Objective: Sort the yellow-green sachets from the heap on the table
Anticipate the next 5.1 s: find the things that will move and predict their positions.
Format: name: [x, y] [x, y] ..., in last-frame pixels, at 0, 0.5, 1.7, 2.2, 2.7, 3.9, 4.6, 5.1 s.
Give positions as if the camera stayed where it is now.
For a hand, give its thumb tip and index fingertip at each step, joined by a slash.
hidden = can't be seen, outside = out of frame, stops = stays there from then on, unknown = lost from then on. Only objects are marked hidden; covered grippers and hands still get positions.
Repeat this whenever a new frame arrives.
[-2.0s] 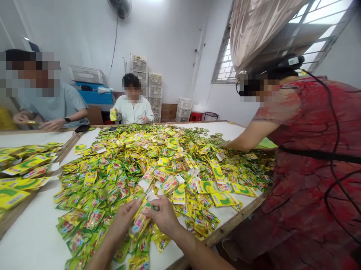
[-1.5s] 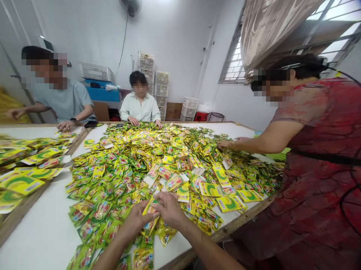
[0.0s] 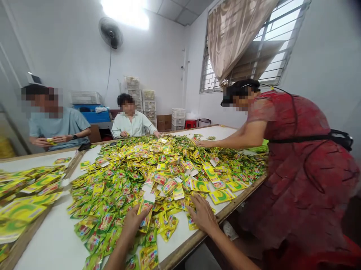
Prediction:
yellow-green carton: hidden hidden hidden hidden [156, 191] [128, 220] [119, 227] [128, 229]
right hand: [189, 205]/[189, 197] [191, 203]/[192, 201] [182, 213]/[184, 201] [152, 222]/[155, 207] [161, 186]/[166, 183] [129, 212]/[136, 213] [144, 209]/[141, 210] [139, 200]/[144, 202]

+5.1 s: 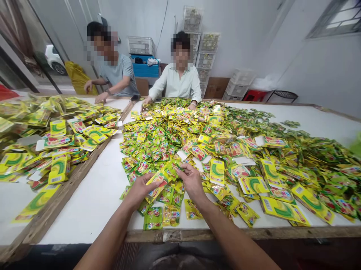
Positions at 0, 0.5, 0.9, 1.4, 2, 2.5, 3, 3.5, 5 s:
yellow-green carton: [159, 182] [158, 188] [159, 187] [158, 187] [159, 190] [159, 188] [27, 188] stops
yellow-green carton: [217, 172] [217, 172] [217, 172] [217, 172] [217, 172] [217, 172] [217, 165] [150, 179] [150, 190]
yellow-green sachet: hidden hidden hidden hidden hidden hidden hidden [170, 168] [161, 178]
right hand: [175, 166]/[179, 169] [170, 179]/[181, 183] [170, 174]/[171, 178] [168, 174]/[169, 168] [169, 180]/[168, 182] [166, 180]/[163, 181] [218, 177]/[211, 168] [168, 173]/[170, 170] [163, 175]/[164, 165]

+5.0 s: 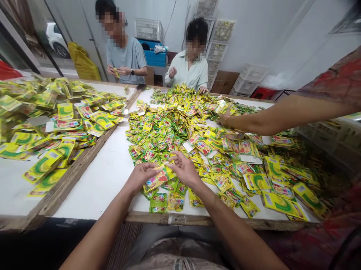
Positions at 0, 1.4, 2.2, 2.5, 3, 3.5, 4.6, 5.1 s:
yellow-green carton: [157, 178] [157, 176] [157, 176] [155, 171] [100, 174] [7, 179] stops
yellow-green carton: hidden hidden hidden hidden [197, 164] [158, 182] [154, 186] [157, 183]
yellow sachet: hidden hidden hidden hidden hidden [178, 169] [170, 173] [172, 172]
left hand: [162, 170]/[160, 169] [161, 168]/[161, 165] [162, 167]/[162, 166] [154, 166]/[152, 161] [155, 164]/[147, 144] [158, 180]/[155, 177] [156, 180]/[153, 178] [158, 177]/[156, 172]
right hand: [172, 164]/[173, 155] [171, 164]/[176, 168] [161, 173]/[162, 174] [175, 166]/[174, 161] [198, 166]/[193, 163] [180, 167]/[177, 165] [176, 166]/[177, 168] [190, 178]/[185, 179]

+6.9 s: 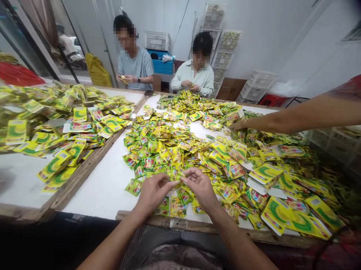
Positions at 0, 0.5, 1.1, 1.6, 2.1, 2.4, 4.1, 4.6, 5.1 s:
yellow-green carton: [168, 185] [177, 189] [181, 184] [168, 184] [163, 189] [165, 187] [118, 157] hidden hidden
left hand: [175, 183]/[170, 185] [184, 192]/[178, 201] [190, 190]/[185, 192] [177, 180]/[171, 174] [171, 184]/[166, 184] [177, 187]/[177, 180] [125, 158]/[118, 159] [180, 196]/[175, 172] [155, 172]/[155, 176]
right hand: [184, 177]/[185, 175] [190, 182]/[191, 189] [193, 175]/[193, 183] [191, 174]/[191, 176] [177, 178]/[176, 177] [177, 174]/[177, 170] [196, 178]/[193, 171] [195, 192]/[192, 183] [186, 197]/[179, 189]

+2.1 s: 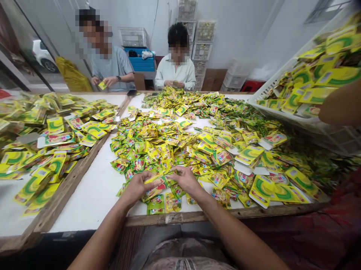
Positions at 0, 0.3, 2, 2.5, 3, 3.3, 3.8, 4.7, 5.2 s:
yellow-green carton: [155, 187] [156, 185] [102, 164] hidden hidden hidden hidden hidden hidden
yellow-green carton: hidden hidden hidden hidden [155, 169] [144, 166] [159, 178] [169, 194] [159, 197]
yellow-green sachet: hidden hidden hidden hidden hidden hidden [188, 169] [180, 174] [169, 179]
left hand: [161, 181]/[158, 182] [166, 182]/[167, 175] [109, 163]/[104, 165] [173, 190]/[166, 168] [144, 172]/[145, 176] [134, 169]/[130, 172] [155, 166]/[153, 166] [169, 190]/[169, 186] [160, 189]/[161, 184]
right hand: [168, 174]/[168, 173] [167, 170]/[167, 166] [185, 170]/[182, 164] [187, 184]/[183, 176] [179, 191]/[172, 184] [182, 173]/[179, 170] [185, 169]/[188, 169] [181, 172]/[186, 175] [168, 184]/[176, 186]

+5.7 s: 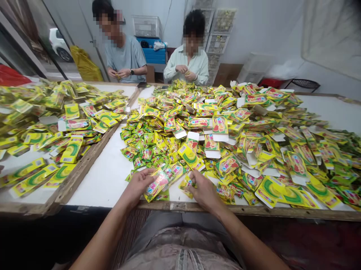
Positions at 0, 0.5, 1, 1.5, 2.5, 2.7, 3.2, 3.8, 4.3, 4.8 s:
yellow-green carton: [156, 184] [164, 187] [162, 190] [164, 189] [73, 155] [53, 148] hidden hidden hidden hidden
yellow-green carton: [189, 156] [189, 156] [189, 156] [189, 156] [190, 159] [185, 164] [154, 173] [148, 178] [142, 185] [131, 179]
yellow sachet: [187, 184] [179, 171] [179, 175] [179, 174] hidden hidden hidden hidden hidden hidden
yellow sachet: hidden hidden hidden hidden hidden hidden hidden [173, 164] [157, 169] [145, 167]
left hand: [162, 175]/[159, 172] [170, 179]/[171, 174] [167, 180]/[169, 174] [170, 181]/[172, 174] [99, 140]/[72, 131] [132, 149]/[136, 153] [158, 171]/[155, 167] [153, 175]/[152, 171] [146, 179]/[146, 176] [137, 173]/[133, 172]
right hand: [188, 185]/[191, 179] [177, 169]/[184, 172] [177, 175]/[188, 177] [180, 173]/[181, 177] [197, 162]/[202, 156] [192, 167]/[190, 164] [173, 161]/[172, 154] [168, 164]/[172, 160] [158, 169]/[159, 164] [167, 160]/[163, 154]

